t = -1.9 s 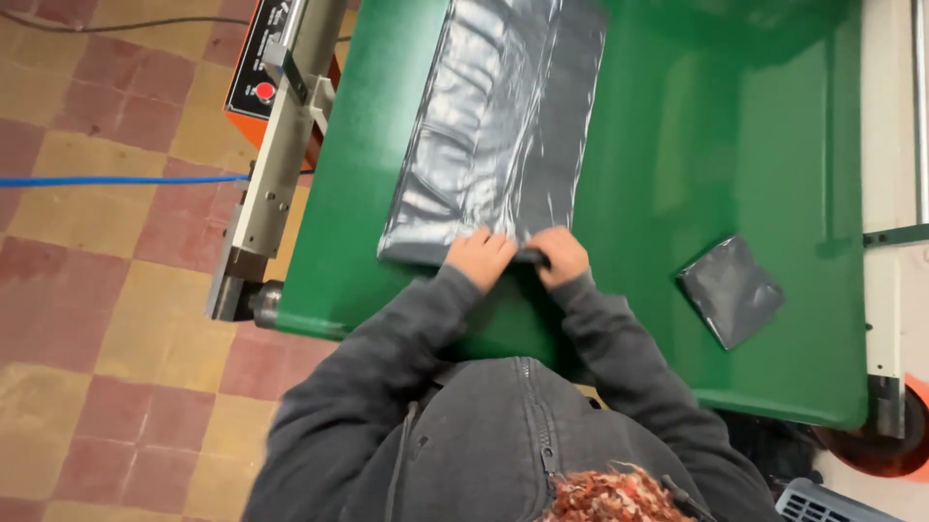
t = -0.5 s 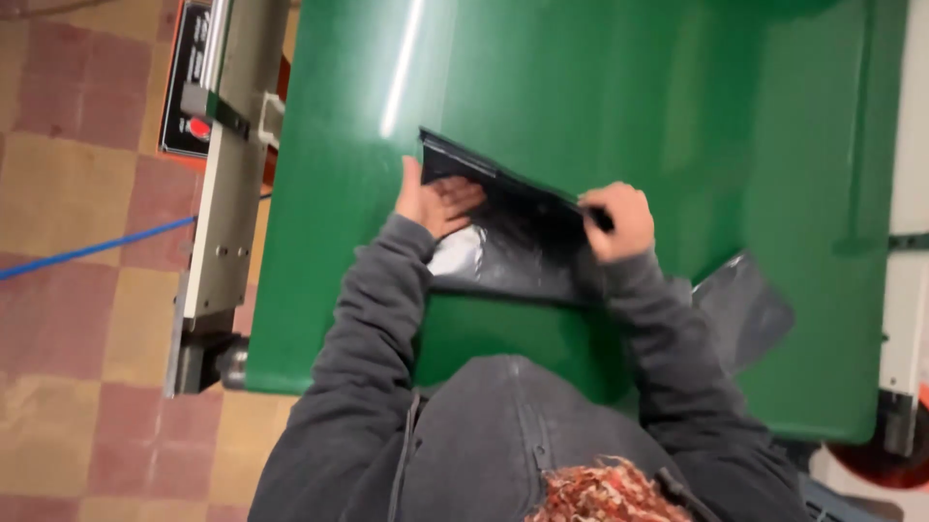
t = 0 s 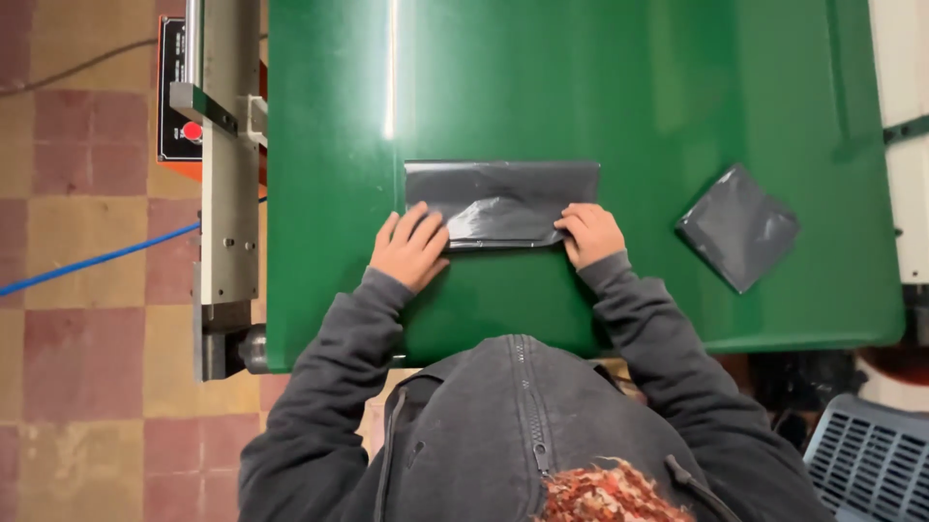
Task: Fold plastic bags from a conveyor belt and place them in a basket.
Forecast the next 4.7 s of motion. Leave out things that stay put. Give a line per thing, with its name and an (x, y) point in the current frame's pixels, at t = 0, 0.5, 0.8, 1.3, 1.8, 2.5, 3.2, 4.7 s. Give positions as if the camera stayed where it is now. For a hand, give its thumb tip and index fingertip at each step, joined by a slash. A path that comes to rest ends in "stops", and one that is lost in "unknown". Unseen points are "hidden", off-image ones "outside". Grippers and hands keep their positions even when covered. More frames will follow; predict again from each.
folded black plastic bag: (737, 228) (737, 228) (737, 228) (756, 222) (714, 220) outside hidden hidden
black plastic bag: (501, 203) (538, 216) (548, 224) (774, 224) (751, 223) outside hidden hidden
left hand: (443, 253)/(435, 219) (499, 190)/(500, 212) (528, 205)/(506, 188) (749, 188)/(727, 181) (744, 204)/(725, 184) (905, 325)/outside (660, 292)/(662, 278) (687, 302)/(695, 258)
right hand: (566, 238)/(558, 222) (549, 267)/(545, 263) (561, 248)/(554, 238) (806, 230)/(865, 218) (779, 230)/(823, 197) outside outside (784, 242)/(808, 234)

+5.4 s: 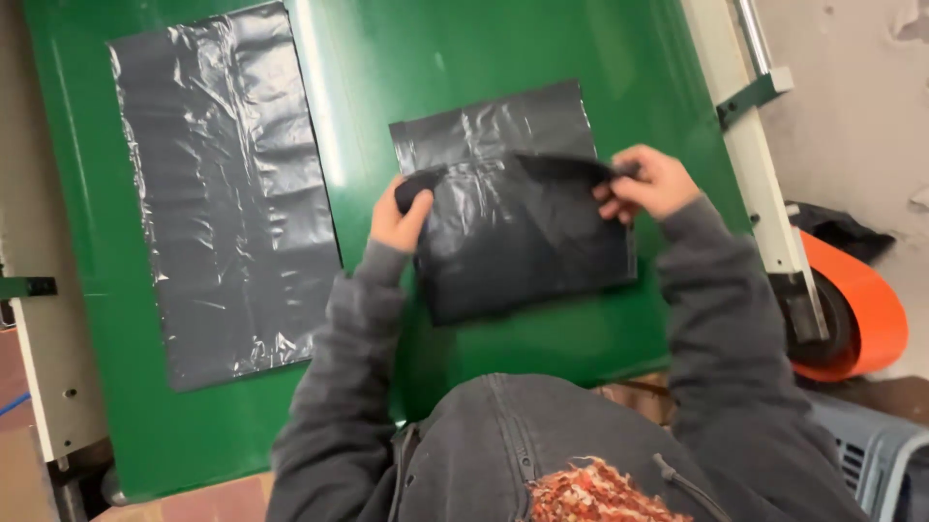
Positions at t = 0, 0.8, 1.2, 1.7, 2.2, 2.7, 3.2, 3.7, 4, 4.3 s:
black plastic bag: (515, 218) (505, 201) (513, 233) (525, 236) (539, 238) (548, 240) (534, 232) stops
black plastic bag: (225, 196) (225, 196) (225, 196) (225, 196) (225, 196) (225, 196) (244, 222) (309, 283) (337, 245) (345, 233)
left hand: (430, 200)/(423, 193) (417, 182)/(465, 187) (417, 240)/(412, 228) (500, 313)/(498, 308) (503, 235)/(485, 229) (385, 348)/(347, 307) (306, 348)/(292, 335) (221, 428)/(222, 417) (189, 242)/(195, 239) (198, 200)/(187, 203)
right hand: (619, 187)/(612, 168) (557, 130)/(558, 117) (595, 255)/(585, 243) (509, 316)/(495, 294) (578, 242)/(579, 231) (467, 281)/(464, 245) (308, 361)/(284, 328) (415, 360)/(412, 349) (328, 196)/(331, 181) (305, 154)/(307, 132)

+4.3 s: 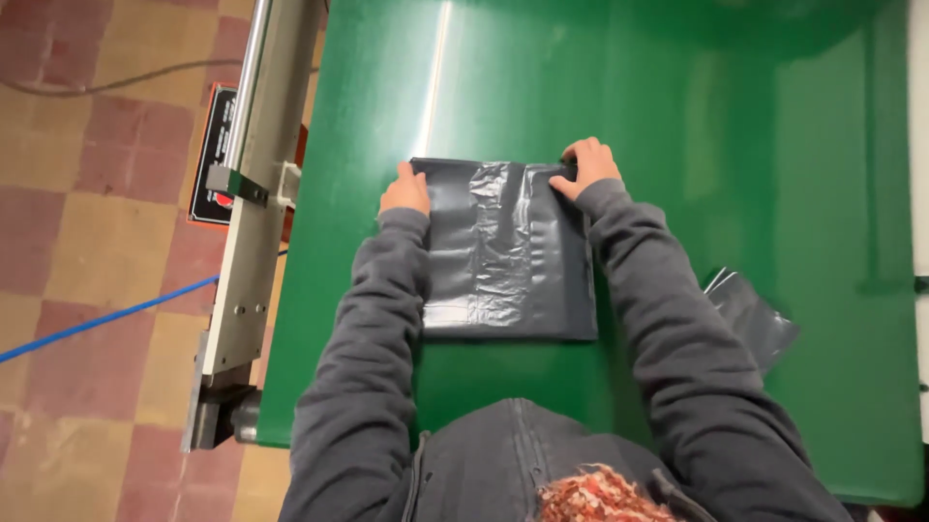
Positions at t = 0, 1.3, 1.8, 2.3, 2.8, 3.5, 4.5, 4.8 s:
black plastic bag: (755, 319) (755, 319) (755, 319) (734, 336) (692, 312) outside hidden hidden
black plastic bag: (502, 249) (517, 308) (531, 309) (720, 330) (674, 302) outside outside hidden
left hand: (422, 175)/(407, 172) (485, 377)/(480, 368) (517, 306)/(493, 286) (722, 320)/(706, 305) (716, 307)/(702, 284) outside (798, 479)/(806, 473) (757, 467)/(761, 457)
right hand: (554, 178)/(566, 160) (501, 396)/(483, 379) (558, 338)/(552, 338) (785, 361)/(834, 356) (748, 332)/(795, 316) outside outside outside

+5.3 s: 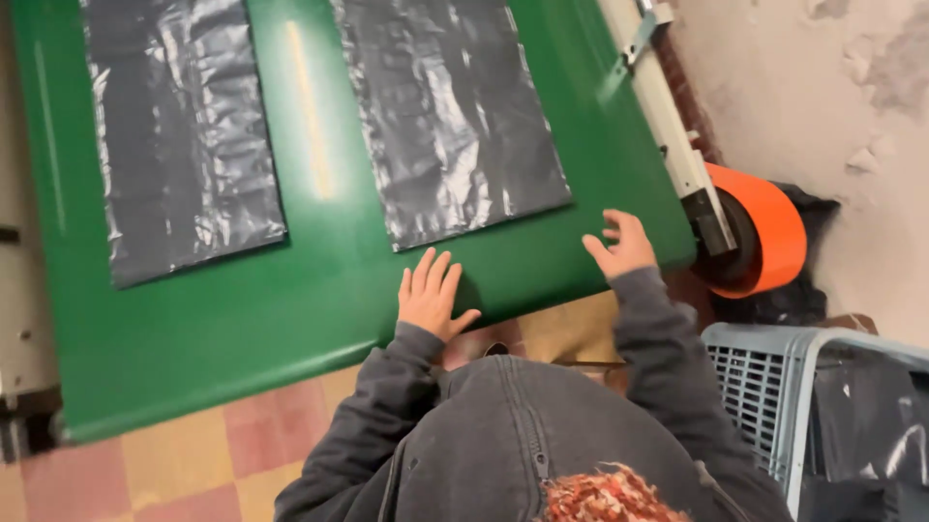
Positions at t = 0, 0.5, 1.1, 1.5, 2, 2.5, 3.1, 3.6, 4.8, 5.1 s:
black plastic bag: (453, 109) (447, 121) (408, 98) (410, 88) (430, 175) (434, 148) (423, 195) (446, 203) (484, 194) (484, 194)
left hand: (473, 317)/(454, 268) (458, 286)/(433, 236) (429, 274)/(408, 235) (392, 234)/(390, 225) (367, 177)/(357, 163) (358, 116)/(340, 109) (315, 209)/(365, 199) (416, 279)/(413, 275) (263, 262)/(219, 228) (222, 262)/(213, 252)
right hand: (591, 243)/(611, 216) (536, 177)/(568, 177) (510, 199)/(547, 186) (525, 163)/(548, 136) (552, 176)/(535, 143) (472, 109)/(475, 75) (493, 209)/(481, 201) (445, 281)/(424, 250) (262, 235)/(260, 191) (252, 251)/(242, 241)

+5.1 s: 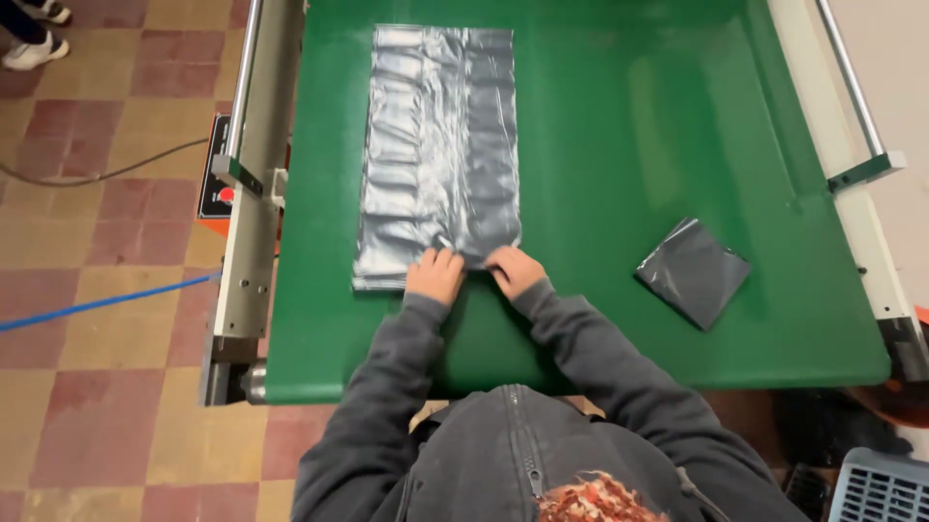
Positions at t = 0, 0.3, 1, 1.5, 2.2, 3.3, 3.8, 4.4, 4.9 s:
black plastic bag: (692, 273) (692, 273) (692, 273) (692, 273) (692, 273) (692, 273) (707, 271) (742, 310) outside
black plastic bag: (440, 160) (485, 217) (501, 208) (484, 221) (487, 224) (526, 265) (690, 270) (720, 303) outside
left hand: (456, 274)/(454, 263) (415, 328)/(415, 317) (436, 137)/(420, 135) (408, 168)/(451, 177) (439, 256)/(441, 234) (523, 251)/(506, 240) (701, 241)/(684, 219) (749, 293)/(757, 276) (788, 362)/(800, 350)
right hand: (494, 272)/(490, 261) (568, 332)/(562, 324) (538, 136)/(549, 121) (530, 189)/(528, 179) (532, 243)/(534, 234) (551, 292)/(558, 288) (728, 282)/(764, 268) (762, 299)/(802, 256) outside

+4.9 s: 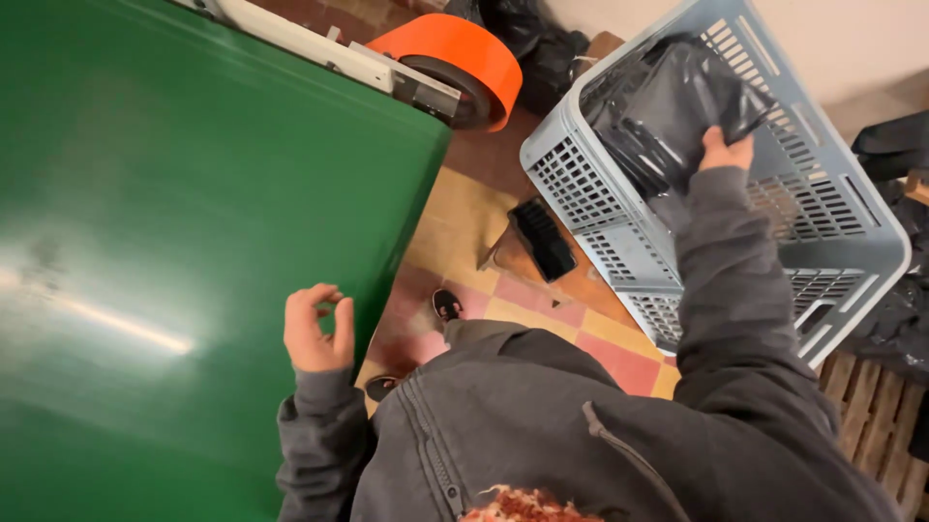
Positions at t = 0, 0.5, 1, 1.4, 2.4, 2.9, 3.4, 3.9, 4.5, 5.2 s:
black plastic bag: (691, 104) (649, 97) hidden hidden hidden hidden hidden hidden hidden hidden
black plastic bag: hidden outside outside (7, 321) (33, 367) (61, 264) (76, 320) (126, 332) (263, 241) (238, 285)
left hand: (343, 298)/(329, 287) (342, 308)/(327, 304) (367, 334)/(282, 314) (319, 334)/(247, 327) (111, 348)/(103, 346) (55, 280)/(8, 298) (109, 385)/(154, 316) (240, 382)/(206, 374) (231, 262)/(250, 273) (129, 511)/outside
right hand: (708, 123)/(725, 106) (644, 116)/(689, 64) (612, 90)/(620, 58) (276, 214)/(283, 159) (227, 150)/(205, 152) (122, 156)/(81, 115) (216, 217)/(195, 223) (293, 243)/(267, 244) (332, 219)/(323, 220) (97, 459)/(78, 451)

